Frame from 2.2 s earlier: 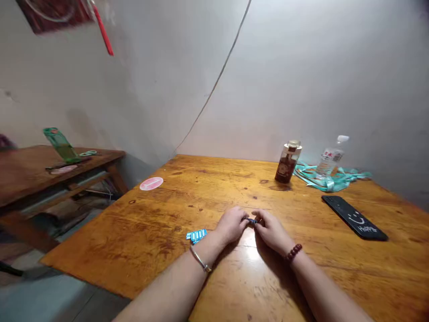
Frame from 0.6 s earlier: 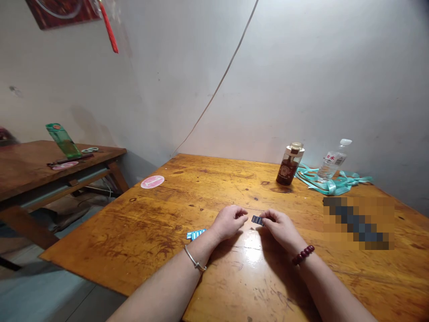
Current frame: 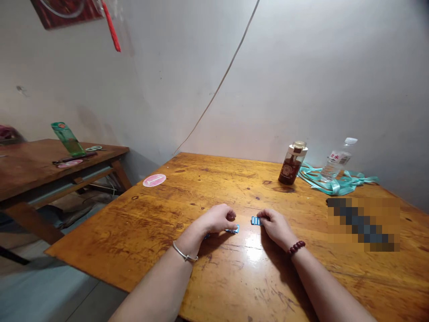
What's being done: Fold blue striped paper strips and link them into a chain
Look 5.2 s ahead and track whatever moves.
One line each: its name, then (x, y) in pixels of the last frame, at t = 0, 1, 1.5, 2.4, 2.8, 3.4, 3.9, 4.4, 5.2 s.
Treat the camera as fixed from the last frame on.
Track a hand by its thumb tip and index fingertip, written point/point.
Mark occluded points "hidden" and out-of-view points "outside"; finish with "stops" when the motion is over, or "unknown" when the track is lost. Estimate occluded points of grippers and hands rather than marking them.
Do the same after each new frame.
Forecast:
blue striped paper strips, small bunch: hidden hidden (233, 229) (234, 230) (247, 218) (249, 224) (247, 220) (244, 213) (251, 220)
right hand: (263, 219)/(257, 219) (262, 218)/(259, 222) (263, 216)/(260, 220) (255, 219)/(251, 219) (251, 220)/(251, 223) (254, 218)/(253, 218) (257, 216)/(258, 220) unknown

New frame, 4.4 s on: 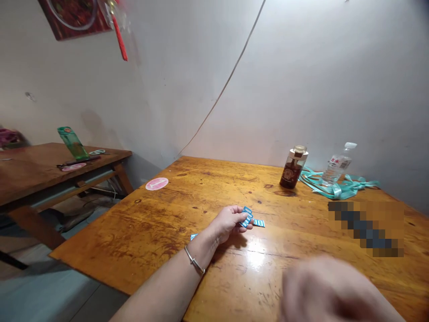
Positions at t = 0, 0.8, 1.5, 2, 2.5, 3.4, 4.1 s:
blue striped paper strips, small bunch: (247, 217) (253, 224) (252, 223) (254, 225) (252, 221) (257, 231) (253, 222)
left hand: (250, 215)/(248, 216) (255, 221)/(253, 221) (255, 221)/(252, 219) (256, 221)/(252, 221) (252, 220)/(251, 217) (261, 233)/(261, 233) (257, 221)/(254, 220)

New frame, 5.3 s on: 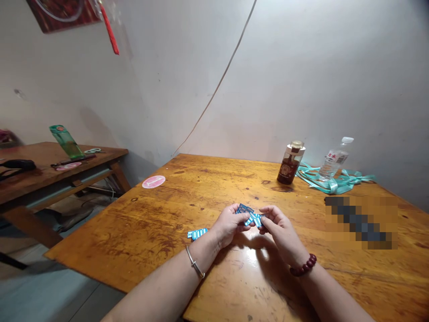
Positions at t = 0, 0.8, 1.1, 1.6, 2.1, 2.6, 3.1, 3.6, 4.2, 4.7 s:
left hand: (252, 215)/(250, 212) (254, 216)/(249, 214) (253, 214)/(252, 216) (251, 212)/(251, 218) (253, 217)/(251, 221) (250, 214)/(250, 219) (257, 219)/(259, 224) (252, 214)/(252, 217) (253, 216)/(255, 219) (249, 209)/(249, 211)
right hand: (262, 217)/(261, 215) (257, 219)/(258, 226) (260, 218)/(259, 224) (259, 218)/(255, 222) (261, 216)/(258, 210) (265, 214)/(264, 207) (266, 213)/(263, 213) (268, 211)/(266, 213) (261, 217)/(259, 216) (261, 215)/(264, 220)

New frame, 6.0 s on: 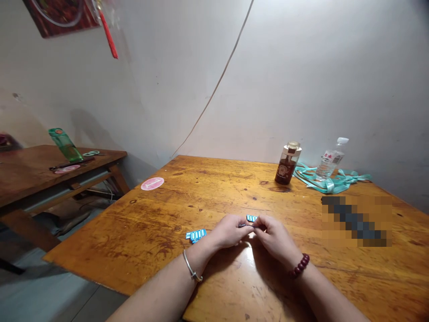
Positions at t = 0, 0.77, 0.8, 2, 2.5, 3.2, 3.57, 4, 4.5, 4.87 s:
right hand: (256, 227)/(255, 231) (256, 233)/(255, 239) (256, 233)/(256, 239) (264, 226)/(262, 227) (263, 231)/(261, 231) (260, 218)/(257, 218) (263, 217)/(260, 216) (260, 231)/(259, 229) (261, 228)/(261, 227) (262, 217)/(259, 216)

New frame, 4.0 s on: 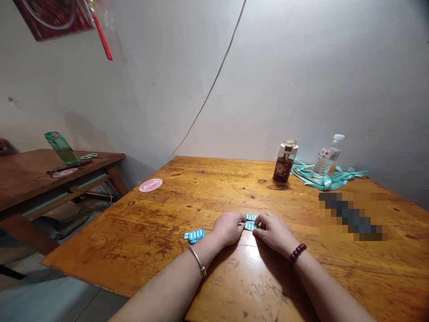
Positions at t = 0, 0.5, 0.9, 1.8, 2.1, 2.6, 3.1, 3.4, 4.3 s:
left hand: (245, 223)/(246, 225) (248, 224)/(246, 224) (248, 219)/(247, 218) (249, 220)/(255, 210) (247, 217)/(250, 209) (246, 218)/(244, 219) (247, 223)/(245, 227) (242, 218)/(243, 220) (247, 228)/(246, 225)
right hand: (258, 229)/(257, 227) (259, 226)/(258, 226) (260, 216)/(257, 215) (249, 220)/(247, 215) (253, 216)/(255, 221) (255, 219)/(263, 225) (255, 221)/(259, 226) (259, 223)/(261, 227) (259, 230)/(258, 229)

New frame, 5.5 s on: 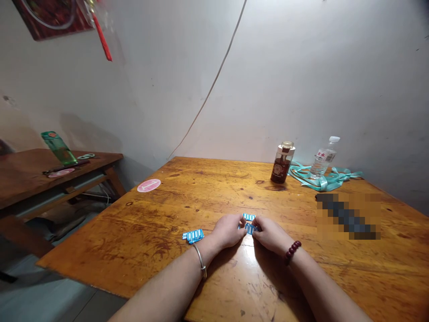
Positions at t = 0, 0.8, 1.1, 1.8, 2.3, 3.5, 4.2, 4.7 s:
left hand: (246, 230)/(245, 228) (244, 230)/(245, 228) (246, 233)/(246, 234) (247, 221)/(245, 230) (246, 230)/(246, 227) (247, 227)/(245, 230) (246, 226)/(247, 228) (243, 217)/(244, 215)
right hand: (256, 232)/(253, 231) (257, 234)/(258, 234) (255, 232)/(253, 228) (254, 228)/(253, 231) (254, 228)/(253, 231) (255, 226)/(253, 231) (257, 224)/(253, 225) (260, 214)/(257, 216)

